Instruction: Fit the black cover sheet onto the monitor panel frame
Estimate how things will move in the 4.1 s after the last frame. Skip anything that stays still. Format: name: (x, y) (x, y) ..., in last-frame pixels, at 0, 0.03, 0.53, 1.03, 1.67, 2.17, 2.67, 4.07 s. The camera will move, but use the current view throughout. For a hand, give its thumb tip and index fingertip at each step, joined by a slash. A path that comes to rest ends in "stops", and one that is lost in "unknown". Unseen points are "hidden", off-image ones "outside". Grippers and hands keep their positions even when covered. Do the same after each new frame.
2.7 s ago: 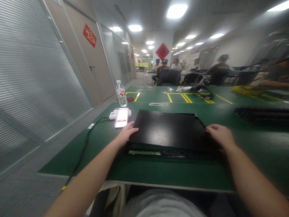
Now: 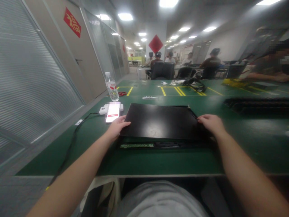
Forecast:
left hand: (132, 124)/(131, 117) (132, 124)/(131, 117) (132, 124)/(131, 117) (132, 124)/(131, 117) (130, 121)/(131, 117) (130, 121)/(130, 117) (134, 127)/(131, 125) (133, 128)/(129, 124)

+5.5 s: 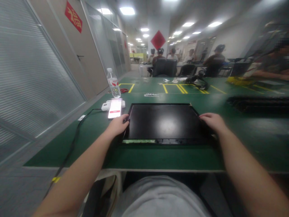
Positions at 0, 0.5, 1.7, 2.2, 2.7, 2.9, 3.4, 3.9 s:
left hand: (128, 122)/(129, 116) (126, 122)/(127, 121) (129, 120)/(129, 116) (128, 117)/(128, 114) (131, 115)/(126, 111) (132, 115)/(129, 111) (129, 120)/(133, 113) (128, 119)/(132, 114)

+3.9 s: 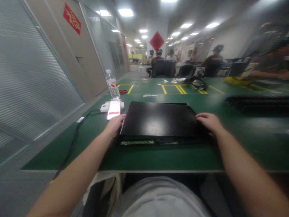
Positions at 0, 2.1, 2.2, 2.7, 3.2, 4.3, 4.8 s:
black cover sheet: (159, 119) (187, 105) (199, 105) (209, 106) (220, 106) (212, 106) (212, 106)
left hand: (127, 121)/(131, 115) (126, 113)/(125, 110) (127, 114)/(126, 110) (129, 113)/(128, 114) (129, 125)/(130, 119) (125, 126)/(130, 119) (124, 125)/(130, 119)
right hand: (198, 119)/(195, 118) (215, 109)/(219, 109) (218, 109)/(223, 108) unknown

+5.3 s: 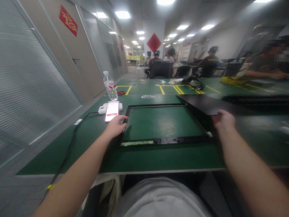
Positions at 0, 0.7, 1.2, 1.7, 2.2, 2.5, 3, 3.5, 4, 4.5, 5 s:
black cover sheet: (210, 104) (172, 103) (164, 110) (156, 113) (156, 114) (156, 114) (157, 115) (158, 115) (159, 117) stops
left hand: (126, 124)/(129, 119) (118, 109)/(123, 111) (120, 114)/(124, 109) (116, 112)/(120, 105) (120, 114)/(122, 110) (123, 116)/(124, 112) (124, 117)/(125, 113) (126, 117)/(126, 113) (127, 119)/(128, 116) (127, 120)/(128, 116) (129, 121)/(128, 116)
right hand: (216, 111)/(221, 109) (214, 108)/(213, 104) (202, 113)/(200, 108) unknown

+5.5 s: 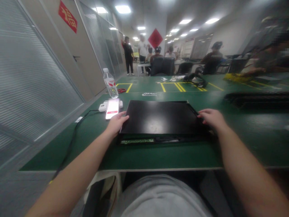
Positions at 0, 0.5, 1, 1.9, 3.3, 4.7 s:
left hand: (130, 117)/(129, 112) (129, 117)/(128, 111) (129, 117)/(128, 111) (129, 117)/(129, 111) (130, 117)/(128, 112) (131, 122)/(131, 120)

